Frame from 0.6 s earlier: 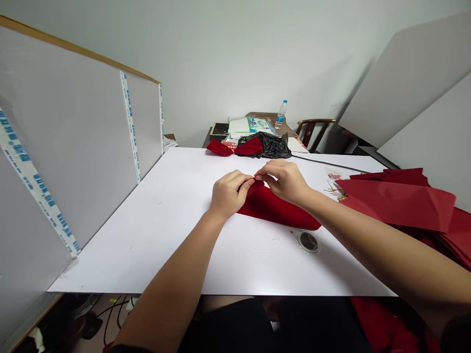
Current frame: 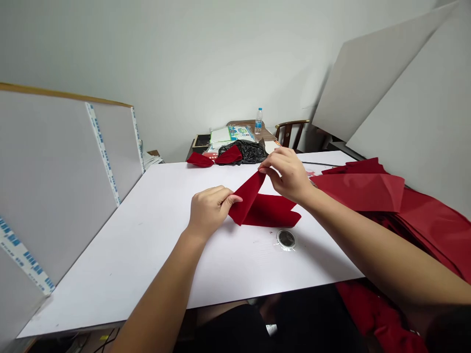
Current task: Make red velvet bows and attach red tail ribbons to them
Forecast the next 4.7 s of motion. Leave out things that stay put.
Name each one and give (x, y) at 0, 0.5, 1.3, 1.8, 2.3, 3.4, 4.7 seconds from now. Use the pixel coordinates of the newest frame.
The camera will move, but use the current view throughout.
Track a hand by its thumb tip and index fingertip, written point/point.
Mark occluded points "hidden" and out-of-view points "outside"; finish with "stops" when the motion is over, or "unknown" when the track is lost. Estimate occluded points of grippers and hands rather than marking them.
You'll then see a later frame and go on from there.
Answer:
long red velvet tail ribbon: (258, 204) (284, 203) (351, 216) (333, 199) (301, 219) (261, 213) (254, 207)
left hand: (237, 193)/(230, 205) (270, 202)/(249, 219) (358, 177)/(328, 175) (353, 132)/(315, 142) (221, 190)/(195, 190) (248, 232)/(249, 228) (244, 222)/(241, 222)
right hand: (263, 166)/(262, 173) (293, 168)/(291, 174) (376, 158)/(353, 163) (386, 210)/(341, 195) unknown

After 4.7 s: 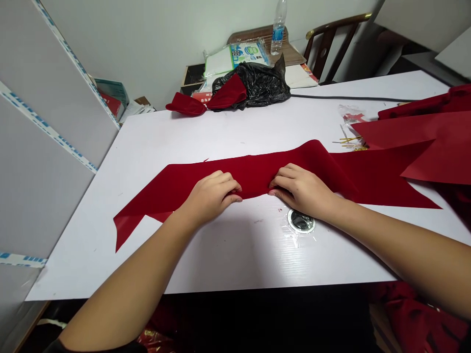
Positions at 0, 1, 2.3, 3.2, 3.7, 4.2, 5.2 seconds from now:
long red velvet tail ribbon: (255, 175) (257, 175) (257, 178) (256, 180) (257, 181) stops
right hand: (271, 190)/(273, 191) (274, 190)/(278, 193) (275, 189)/(288, 192) (275, 187)/(277, 191) (277, 187)/(280, 192) (278, 188)/(287, 194) (277, 186)/(278, 188)

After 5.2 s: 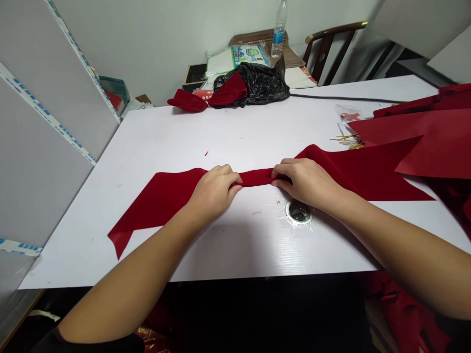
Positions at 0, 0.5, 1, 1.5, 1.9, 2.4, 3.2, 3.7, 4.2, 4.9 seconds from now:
left hand: (238, 185)/(239, 188) (239, 185)/(237, 190) (239, 184)/(239, 189) (237, 183)/(239, 186) (238, 184)/(238, 186) (239, 184)/(237, 185) (253, 187)/(248, 186) (252, 184)/(249, 189) (253, 185)/(248, 190) (251, 184)/(247, 185)
right hand: (275, 180)/(276, 182) (275, 181)/(276, 183) (277, 180)/(282, 185) (278, 179)/(285, 182) (278, 178)/(287, 181) (278, 178)/(277, 170) (272, 182)/(270, 184) (259, 191)/(261, 185) (260, 185)/(265, 189) (259, 184)/(257, 183)

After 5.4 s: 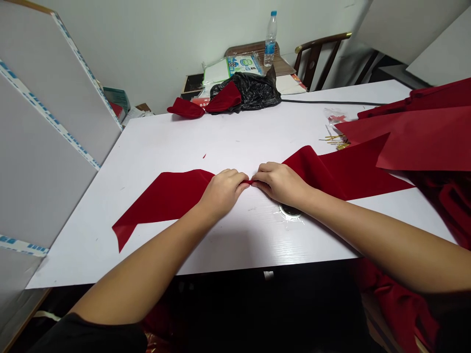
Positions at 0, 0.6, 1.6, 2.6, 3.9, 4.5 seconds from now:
long red velvet tail ribbon: (249, 182) (250, 182) (293, 81) (270, 214) (259, 221) (265, 233)
red velvet bow: (205, 105) (205, 105) (205, 105) (205, 105) (221, 111) (249, 183)
left hand: (247, 183)/(247, 185) (249, 183)/(247, 186) (150, 170)/(98, 102) (208, 144)/(212, 145) (217, 113)/(220, 118) (231, 163)/(229, 166)

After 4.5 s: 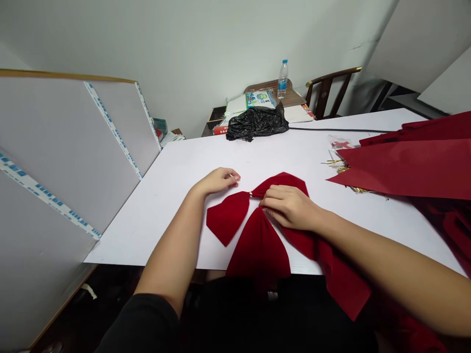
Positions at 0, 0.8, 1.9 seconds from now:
long red velvet tail ribbon: (261, 240) (264, 233) (269, 228)
red velvet bow: (251, 196) (267, 190) (275, 180)
left hand: (240, 179)/(239, 182) (256, 192)/(263, 189) (262, 189)/(270, 188)
right hand: (265, 207)/(264, 210) (268, 196)/(269, 200) (274, 184)/(276, 184)

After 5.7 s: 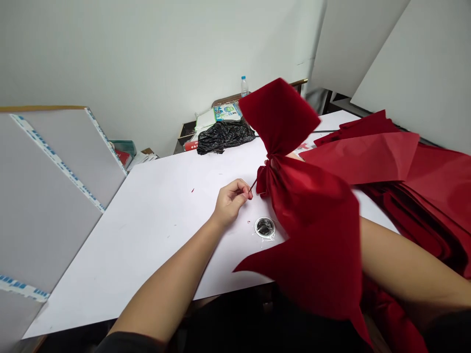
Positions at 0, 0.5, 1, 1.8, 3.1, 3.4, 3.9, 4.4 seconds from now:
long red velvet tail ribbon: hidden hidden (303, 227) (283, 247) (279, 242) (278, 244) (281, 245) (286, 245)
red velvet bow: hidden hidden (260, 144) (234, 167) (232, 177) (231, 176) (231, 172) (233, 158)

